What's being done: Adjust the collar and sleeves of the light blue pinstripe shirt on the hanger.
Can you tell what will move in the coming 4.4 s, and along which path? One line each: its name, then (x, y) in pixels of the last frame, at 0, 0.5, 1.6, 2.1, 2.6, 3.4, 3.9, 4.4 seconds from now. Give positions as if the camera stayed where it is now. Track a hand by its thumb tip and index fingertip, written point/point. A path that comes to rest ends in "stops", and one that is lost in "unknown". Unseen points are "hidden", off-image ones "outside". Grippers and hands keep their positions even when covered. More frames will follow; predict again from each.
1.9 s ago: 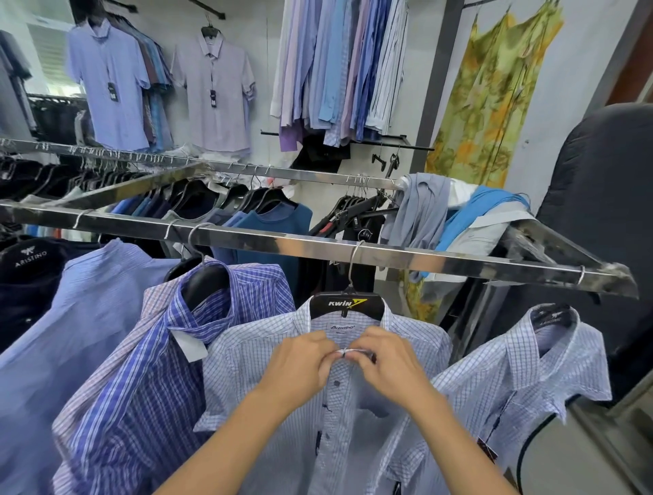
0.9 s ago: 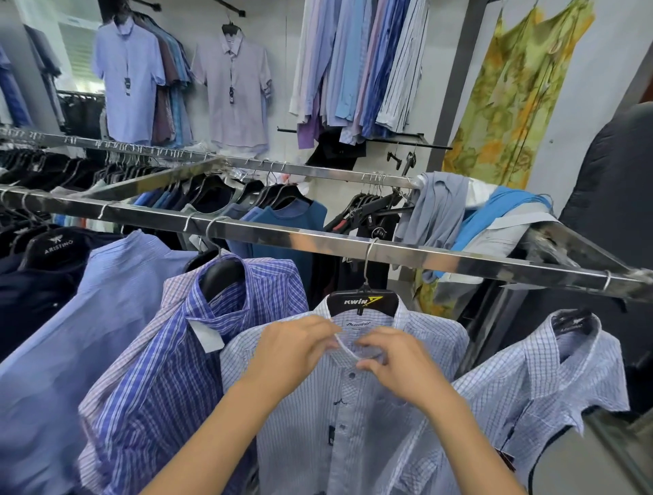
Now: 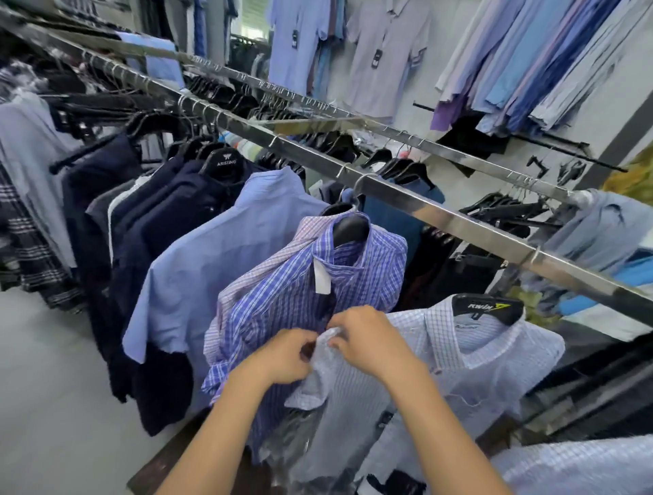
light blue pinstripe shirt on Kwin hanger: (393, 413) (395, 429) outside (358, 491) (365, 471) (368, 468) (366, 473) (370, 461)
left hand: (312, 366)/(318, 363) (293, 396)/(273, 411) (222, 462)/(221, 464) (217, 471)/(219, 436) (256, 438)/outside (250, 431)/(252, 440) (178, 482)/(169, 430) (172, 411)/(184, 414)
right hand: (330, 340)/(329, 331) (319, 353)/(326, 356) (273, 426)/(277, 430) (248, 435)/(241, 445) (277, 435)/(265, 456) (264, 426)/(260, 440) (278, 373)/(256, 342) (284, 356)/(290, 374)

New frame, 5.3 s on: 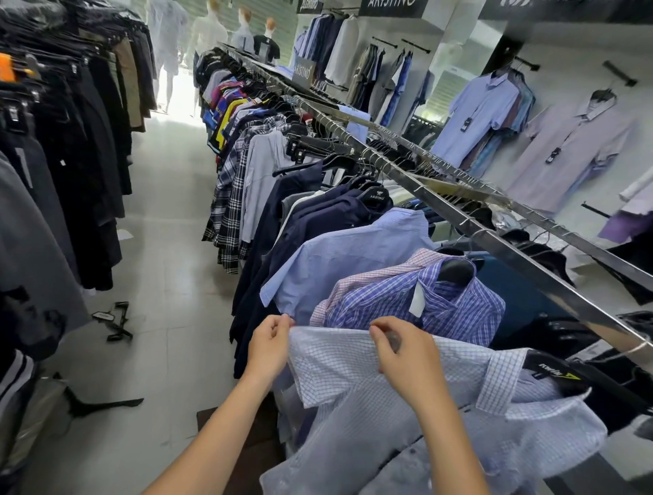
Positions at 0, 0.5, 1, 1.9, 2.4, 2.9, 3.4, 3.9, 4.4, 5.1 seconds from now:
light blue pinstripe shirt on Kwin hanger: (413, 434) (457, 444) (487, 438) (469, 441) (457, 462) (448, 455) (454, 477) (460, 478) (450, 487) (456, 482)
left hand: (286, 315)/(295, 327) (376, 333)/(370, 338) (522, 373)/(520, 368) outside outside outside outside outside outside outside
right hand: (372, 327)/(368, 330) (428, 338)/(423, 333) (517, 388)/(511, 384) outside outside outside outside outside outside outside

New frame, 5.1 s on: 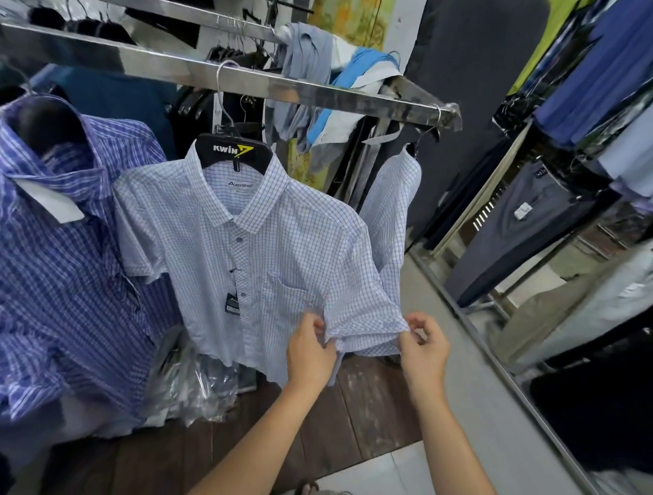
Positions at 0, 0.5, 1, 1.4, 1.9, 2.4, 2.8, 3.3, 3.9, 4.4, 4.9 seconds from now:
left hand: (335, 336)/(325, 331) (349, 322)/(352, 327) (350, 337)/(347, 335) (341, 346)/(340, 335) (337, 352)/(333, 343) (331, 349)/(326, 342) (327, 345)/(323, 338) (325, 350)/(314, 352) (358, 229)/(364, 210) (354, 247)/(349, 242) (350, 252)/(341, 245)
right hand: (400, 329)/(401, 321) (412, 324)/(407, 318) (398, 320)/(402, 331) (389, 335)/(395, 340) (385, 342)/(395, 343) (390, 334)/(388, 334) (388, 332)/(389, 331) (386, 341)/(384, 339) (388, 340)/(393, 341) (360, 256)/(368, 235) (358, 293)/(372, 307)

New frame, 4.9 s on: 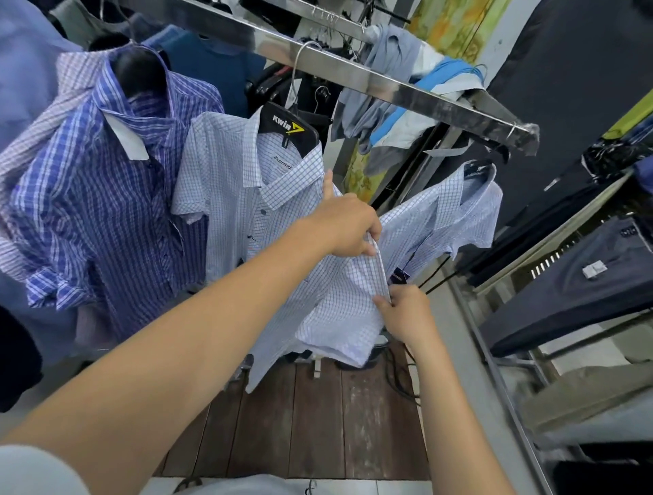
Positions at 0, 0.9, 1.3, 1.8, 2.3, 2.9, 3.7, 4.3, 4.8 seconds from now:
light blue pinstripe shirt on Kwin hanger: (270, 250) (270, 227) (277, 222) (291, 238) (311, 238) (293, 242) (306, 237) (307, 251) (326, 258)
pale checked shirt on Aristino hanger: (418, 245) (418, 245) (418, 245) (418, 245) (462, 257) (425, 273) (405, 253) stops
left hand: (379, 251)/(373, 243) (367, 234)/(366, 230) (360, 217)/(364, 214) (344, 188)/(344, 169) (370, 182)/(344, 171) (370, 182)/(375, 163) (302, 133)/(280, 146) (339, 173)/(326, 153) (368, 190)/(363, 172)
right hand: (378, 297)/(388, 315) (398, 281)/(402, 268) (386, 202)/(395, 179) (382, 172)/(382, 182) (399, 207)/(402, 220) (430, 231)/(423, 230) (385, 197)/(394, 189) (355, 55)/(352, 69) (405, 66)/(398, 94)

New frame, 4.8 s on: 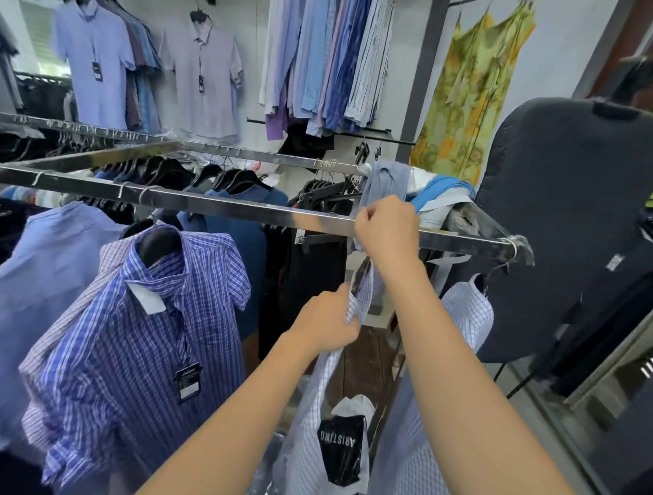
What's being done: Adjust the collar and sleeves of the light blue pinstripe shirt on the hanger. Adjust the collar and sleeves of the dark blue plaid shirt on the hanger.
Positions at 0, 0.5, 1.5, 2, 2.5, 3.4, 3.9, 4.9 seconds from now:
light blue pinstripe shirt on Kwin hanger: (316, 398) (380, 416) (311, 325) stops
dark blue plaid shirt on hanger: (158, 362) (158, 362) (153, 371) (153, 361) (162, 361) (217, 358) (213, 352) (207, 363)
left hand: (354, 319)/(352, 298) (418, 320)/(394, 311) (121, 304)/(123, 303) (111, 287)/(109, 280) (132, 302)/(139, 289) (160, 295)/(176, 278) (161, 296)/(175, 277) (137, 291)/(161, 271)
right hand: (367, 209)/(366, 230) (386, 217)/(372, 210) (163, 287)/(157, 285) (159, 289)/(160, 268) (207, 260)/(200, 240) (197, 296)/(207, 302) (206, 311)/(209, 311) (187, 307)/(202, 315)

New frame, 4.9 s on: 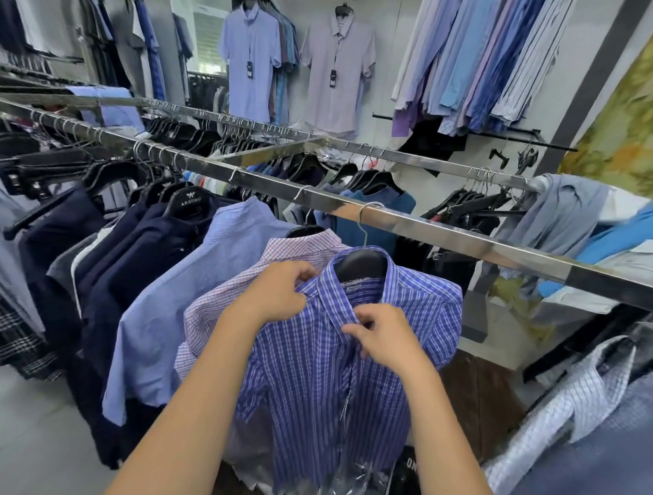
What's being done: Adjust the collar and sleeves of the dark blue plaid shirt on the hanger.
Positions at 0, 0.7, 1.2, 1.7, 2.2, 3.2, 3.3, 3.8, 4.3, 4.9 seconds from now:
dark blue plaid shirt on hanger: (342, 378) (339, 367) (332, 368) (331, 371) (336, 369) (330, 368) (335, 371) (349, 370) (351, 377) (349, 372)
left hand: (299, 296)/(321, 279) (297, 291)/(323, 278) (331, 263)/(333, 259) (361, 322)/(346, 302) (355, 321)/(349, 314) (371, 303)/(357, 301) (392, 303)/(374, 304) (429, 325)/(409, 340) (441, 388)/(445, 429) (465, 420)/(472, 430)
right hand: (343, 322)/(357, 335) (375, 269)/(371, 249) (364, 278)/(377, 254) (362, 298)/(361, 296) (366, 293)/(363, 289) (441, 373)/(446, 379) (444, 381)/(456, 395) (471, 416)/(468, 399) (482, 396)/(483, 419) (486, 412)/(485, 420)

